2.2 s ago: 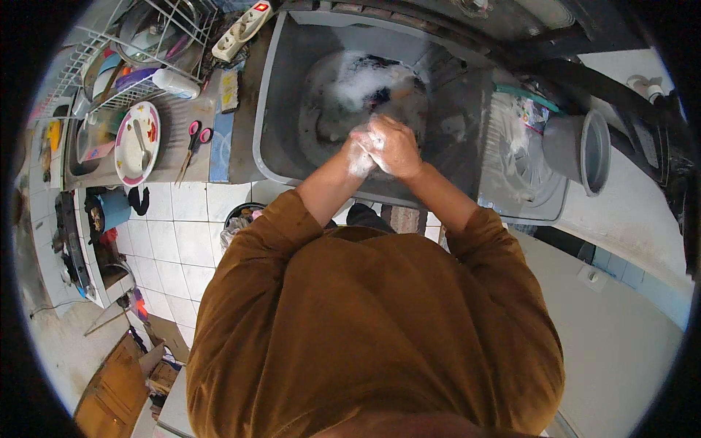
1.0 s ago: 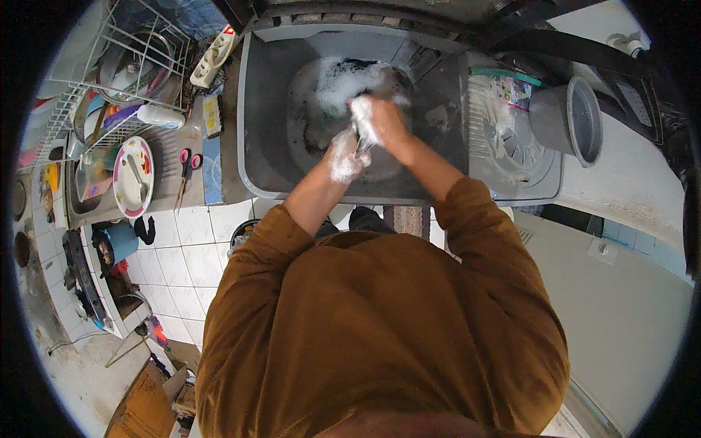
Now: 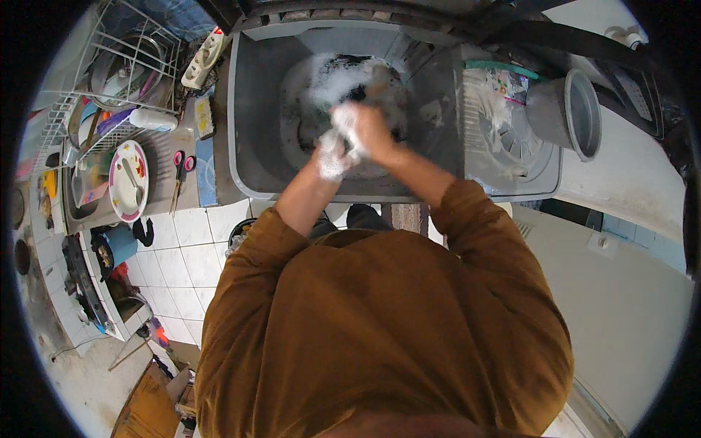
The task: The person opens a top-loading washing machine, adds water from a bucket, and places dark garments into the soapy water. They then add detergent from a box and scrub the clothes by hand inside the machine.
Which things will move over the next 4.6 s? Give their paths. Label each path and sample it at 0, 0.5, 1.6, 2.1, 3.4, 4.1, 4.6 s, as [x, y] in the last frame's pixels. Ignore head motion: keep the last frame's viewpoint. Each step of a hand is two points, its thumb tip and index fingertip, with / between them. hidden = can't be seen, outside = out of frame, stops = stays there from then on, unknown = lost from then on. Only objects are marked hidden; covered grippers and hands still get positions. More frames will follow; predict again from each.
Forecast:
beige cloth garment: hidden hidden [354, 57] [368, 60] [338, 88] [338, 73] [385, 70]
small dark garment: [344, 138] [359, 126] hidden hidden hidden hidden hidden
left hand: [346, 124]/[353, 122] [347, 121]/[350, 117] [261, 158]/[259, 147] [259, 161]/[258, 150] [325, 101]/[319, 90] [268, 48]/[264, 39] [298, 68]/[292, 59]
right hand: [331, 130]/[332, 126] [346, 97]/[359, 101] [332, 145]/[332, 142] [361, 87]/[365, 84] [366, 33]/[351, 43] [435, 53]/[429, 61] [447, 27]/[419, 21]

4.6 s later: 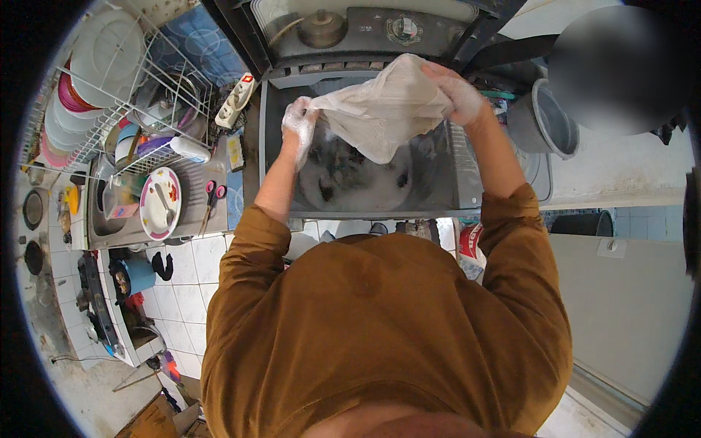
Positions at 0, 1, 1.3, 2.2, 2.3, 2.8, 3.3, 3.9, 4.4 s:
beige cloth garment: [383, 107] [371, 115] [365, 110] [362, 128] [360, 132] [371, 152] [378, 146] [371, 158] [372, 163]
left hand: [318, 110]/[313, 103] [341, 79]/[369, 82] [342, 89]/[352, 85] [338, 106]/[336, 113] [335, 110]/[335, 117] [358, 144]/[362, 146] [354, 126]/[353, 131] [361, 134]/[373, 140] [348, 148]/[358, 147]
right hand: [426, 68]/[406, 67] [399, 95]/[387, 97] [391, 118]/[387, 117] [385, 117]/[376, 121] [384, 120]/[377, 124] [378, 123]/[374, 128] [385, 112]/[383, 130] [354, 130]/[358, 134] [350, 149]/[343, 143]

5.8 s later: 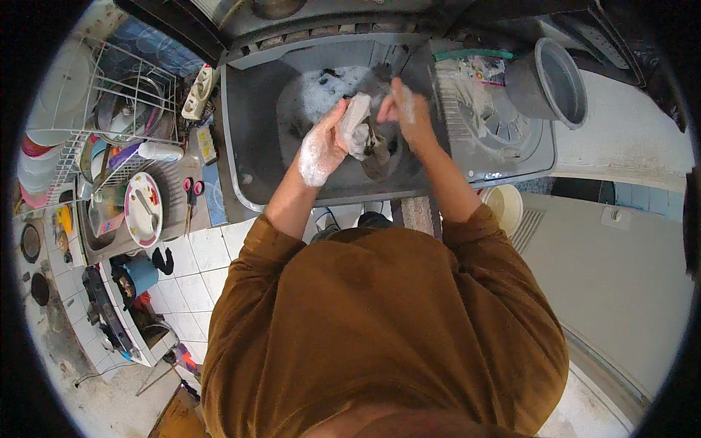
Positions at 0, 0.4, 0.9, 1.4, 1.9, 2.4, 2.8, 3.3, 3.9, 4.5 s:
beige cloth garment: [361, 131] [365, 113] [343, 149] [350, 136] [331, 142] [321, 140] [331, 129] [323, 144] [321, 138] [322, 137]
left hand: [339, 102]/[365, 103] [355, 106]/[363, 93] [347, 124]/[359, 120] [344, 120]/[353, 118] [333, 123]/[339, 120] [329, 116]/[339, 115] [327, 100]/[337, 104] [332, 114]/[342, 112] [326, 111]/[335, 111] [323, 108]/[335, 109]
right hand: [389, 85]/[381, 104] [388, 87]/[379, 93] [328, 134]/[339, 131] [338, 118]/[336, 113] [319, 127]/[319, 124] [319, 119]/[314, 111] [319, 107]/[316, 101] [310, 132]/[306, 125] [318, 118]/[308, 110] [313, 118]/[311, 112]

